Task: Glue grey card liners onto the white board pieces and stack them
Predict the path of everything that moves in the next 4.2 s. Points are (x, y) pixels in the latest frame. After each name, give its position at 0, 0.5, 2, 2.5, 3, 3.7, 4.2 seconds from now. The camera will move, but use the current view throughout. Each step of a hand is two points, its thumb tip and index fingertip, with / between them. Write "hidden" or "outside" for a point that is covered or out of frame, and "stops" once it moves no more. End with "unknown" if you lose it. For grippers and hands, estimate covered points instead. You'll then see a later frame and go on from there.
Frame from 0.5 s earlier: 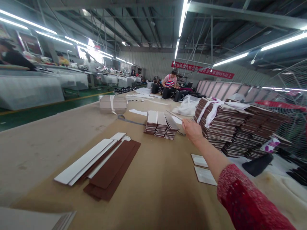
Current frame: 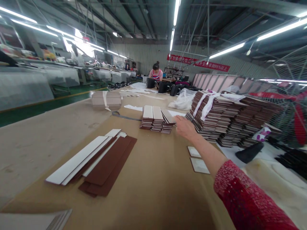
white board piece: (201, 165) (209, 166) outside outside outside outside outside
grey card liner: hidden hidden outside outside outside (194, 221) outside
right hand: (177, 125)/(174, 120) (238, 178)/(229, 163) unknown

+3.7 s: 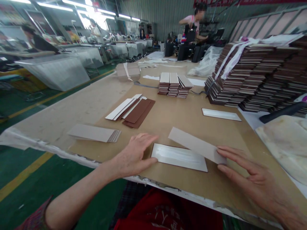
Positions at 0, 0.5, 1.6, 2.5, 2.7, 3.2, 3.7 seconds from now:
grey card liner: (197, 145) (178, 155) (175, 154) (176, 155) (176, 155) (176, 155) (179, 156)
left hand: (154, 157)/(158, 137) (153, 159)/(157, 141) (153, 158)/(158, 146) (153, 158)/(159, 150) (154, 157)/(159, 150) (161, 167)/(167, 153) (162, 168)/(165, 155)
right hand: (221, 165)/(217, 151) (205, 166)/(198, 155) (201, 166)/(194, 154) (203, 168)/(193, 156) (204, 168)/(193, 157) (186, 177)/(183, 158) (204, 176)/(199, 159)

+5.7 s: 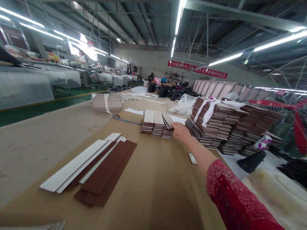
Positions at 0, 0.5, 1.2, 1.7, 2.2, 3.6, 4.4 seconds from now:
white board piece: (193, 158) (202, 160) (189, 203) outside hidden outside outside
right hand: (171, 130)/(172, 125) (203, 166)/(196, 152) (196, 214)/(187, 187) outside unknown

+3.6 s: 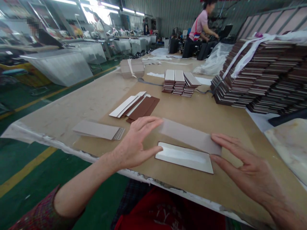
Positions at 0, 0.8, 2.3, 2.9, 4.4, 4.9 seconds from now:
white board piece: (184, 157) (184, 157) (183, 156) (183, 156) (184, 156) (179, 153)
grey card liner: (189, 136) (183, 153) (185, 153) (185, 154) (186, 154) (178, 151)
left hand: (163, 150)/(165, 124) (159, 159)/(161, 140) (158, 156)/(162, 147) (158, 157)/(162, 148) (167, 160)/(174, 157) (153, 150)/(157, 140)
right hand: (213, 156)/(211, 140) (208, 169)/(204, 153) (208, 170)/(200, 154) (210, 171)/(199, 156) (204, 168)/(198, 160) (203, 167)/(194, 158)

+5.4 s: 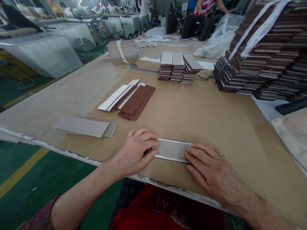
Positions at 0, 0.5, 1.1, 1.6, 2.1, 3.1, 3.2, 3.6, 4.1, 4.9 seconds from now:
white board piece: (173, 150) (175, 152) (179, 158) (165, 181) (160, 199) outside outside hidden hidden hidden
grey card liner: (173, 150) (175, 152) (179, 158) (165, 181) (160, 199) outside outside hidden hidden hidden
left hand: (156, 151)/(161, 147) (157, 150)/(161, 146) (144, 141)/(147, 142) (158, 197)/(165, 201) (161, 194)/(167, 201) unknown
right hand: (189, 165)/(184, 158) (198, 166)/(192, 155) (203, 193)/(198, 170) (195, 224)/(181, 210) outside outside unknown

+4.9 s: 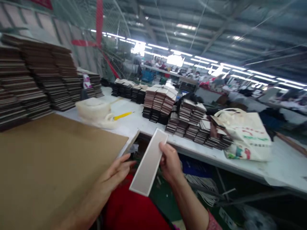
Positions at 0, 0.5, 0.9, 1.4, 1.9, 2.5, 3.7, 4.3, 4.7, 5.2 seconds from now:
white board piece: (149, 162) (150, 166) (154, 152) (158, 136) (164, 125) (177, 110) (181, 104) (181, 104) (176, 102) (169, 103)
grey card liner: (149, 162) (150, 166) (154, 152) (158, 136) (164, 125) (177, 110) (181, 104) (181, 104) (176, 102) (169, 103)
right hand: (164, 142)/(163, 152) (160, 153)/(156, 161) (176, 135)/(171, 135) (174, 100)/(177, 99) (190, 89)/(187, 91) (190, 94)/(188, 94) (188, 89)/(187, 90) (191, 87)/(188, 88) (192, 84)/(190, 85) (211, 76)/(204, 80)

